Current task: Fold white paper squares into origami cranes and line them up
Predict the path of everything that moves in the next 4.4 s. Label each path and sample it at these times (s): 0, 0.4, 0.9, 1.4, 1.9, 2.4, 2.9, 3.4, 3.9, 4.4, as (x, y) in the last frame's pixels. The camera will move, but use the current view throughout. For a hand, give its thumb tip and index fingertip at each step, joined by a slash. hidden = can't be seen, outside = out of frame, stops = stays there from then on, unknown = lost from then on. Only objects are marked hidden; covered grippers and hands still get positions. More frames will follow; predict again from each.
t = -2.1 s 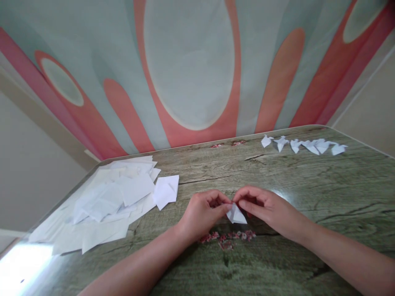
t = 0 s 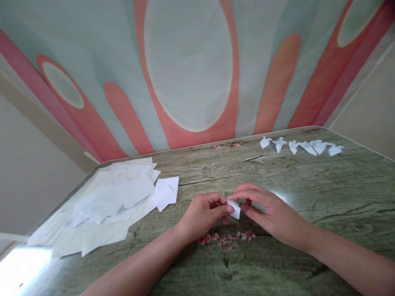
left hand: (234, 209)/(231, 214) (237, 211)/(232, 217) (233, 202)/(230, 209) (234, 204)/(231, 208) (234, 204)/(231, 207) (235, 206)/(231, 206) (237, 206)/(231, 205) (238, 206)/(234, 199) (231, 202)/(229, 201) (231, 202)/(227, 201)
right hand: (244, 206)/(231, 202) (242, 213)/(233, 206) (238, 215)/(235, 211) (237, 214)/(238, 212) (237, 210)/(240, 215) (241, 200)/(240, 208) (239, 204)/(239, 206) (241, 206)/(238, 209) (240, 209)/(235, 201) (241, 210)/(234, 206)

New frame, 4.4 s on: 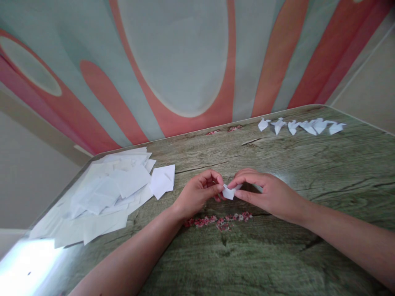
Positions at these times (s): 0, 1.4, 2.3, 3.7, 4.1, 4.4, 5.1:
partly folded white origami paper: (229, 192) (226, 193) (225, 183) (232, 192) (231, 194) (231, 196) (231, 192)
left hand: (227, 186)/(223, 186) (224, 186)/(222, 185) (221, 180)/(218, 180) (230, 194)/(234, 194) (230, 195)/(235, 194) (226, 194)/(230, 197) (227, 192)/(230, 192)
right hand: (237, 193)/(230, 190) (234, 193)/(229, 192) (236, 186)/(229, 177) (234, 190)/(237, 195) (233, 190)/(234, 190) stops

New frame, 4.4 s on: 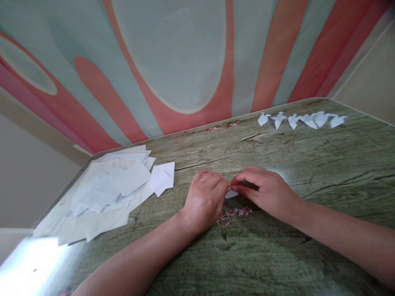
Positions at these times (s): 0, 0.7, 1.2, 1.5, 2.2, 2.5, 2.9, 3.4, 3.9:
partly folded white origami paper: (231, 192) (230, 187) (227, 179) (229, 181) (231, 186) (231, 187) (234, 185) (234, 190) (229, 184)
left hand: (225, 190)/(230, 192) (227, 187)/(230, 188) (224, 176)/(221, 181) (229, 181)/(224, 182) (234, 185)/(230, 189) (232, 187)/(231, 189) (235, 191)/(233, 190) (231, 188)/(233, 192) (229, 182)/(226, 188)
right hand: (235, 187)/(234, 189) (236, 184)/(235, 187) (238, 186)/(237, 188) (238, 186)/(236, 188) (234, 188)/(236, 188) (236, 186)/(236, 187) (235, 185)/(234, 183) (236, 184)/(237, 190) (239, 182)/(232, 180)

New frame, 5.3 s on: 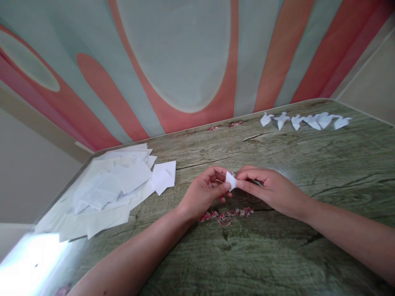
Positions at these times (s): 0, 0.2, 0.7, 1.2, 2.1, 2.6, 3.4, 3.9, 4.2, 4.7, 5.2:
left hand: (234, 186)/(230, 177) (234, 186)/(231, 188) (235, 185)/(230, 187) (238, 187)/(231, 187) (229, 178)/(225, 180) (230, 178)/(226, 181) (237, 185)/(232, 178) (236, 184)/(235, 188) (238, 186)/(237, 189) (239, 186)/(236, 192) (233, 179)/(232, 186)
right hand: (237, 184)/(237, 191) (237, 184)/(238, 192) (239, 182)/(238, 185) (237, 183)/(235, 184) (241, 182)/(233, 182) (237, 188)/(235, 189) (237, 181)/(238, 174) (238, 182)/(235, 181) (238, 180)/(237, 183) (238, 182)/(240, 189) (237, 182)/(232, 181)

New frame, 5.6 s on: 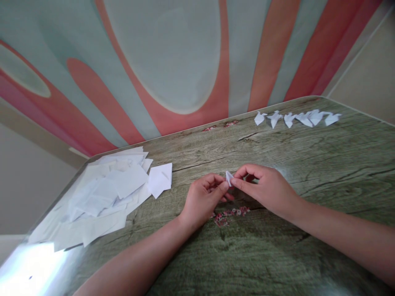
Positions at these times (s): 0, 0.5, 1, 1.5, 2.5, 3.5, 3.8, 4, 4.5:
left hand: (233, 185)/(231, 187) (234, 188)/(230, 194) (230, 188)/(226, 192) (227, 192)/(226, 193) (227, 186)/(231, 187) (228, 182)/(229, 185) (228, 181)/(227, 184) (230, 183)/(228, 187) (231, 189)/(236, 177)
right hand: (234, 181)/(235, 184) (232, 182)/(231, 187) (235, 181)/(227, 175) (237, 183)/(225, 178) (236, 185)/(227, 187) (231, 179)/(233, 187) (230, 181)/(230, 186) stops

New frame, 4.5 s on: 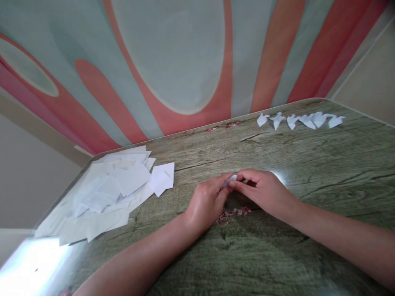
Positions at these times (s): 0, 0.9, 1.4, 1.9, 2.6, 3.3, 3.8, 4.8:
left hand: (232, 189)/(238, 177) (237, 192)/(243, 183) (231, 187)/(230, 186) (230, 184)/(229, 187) (228, 181)/(221, 180) (227, 185)/(230, 182) (230, 184)/(227, 186) (226, 190)/(231, 192)
right hand: (231, 184)/(232, 189) (232, 183)/(235, 183) (235, 183)/(224, 180) (237, 179)/(227, 179) (232, 182)/(233, 189) (233, 184)/(231, 187) stops

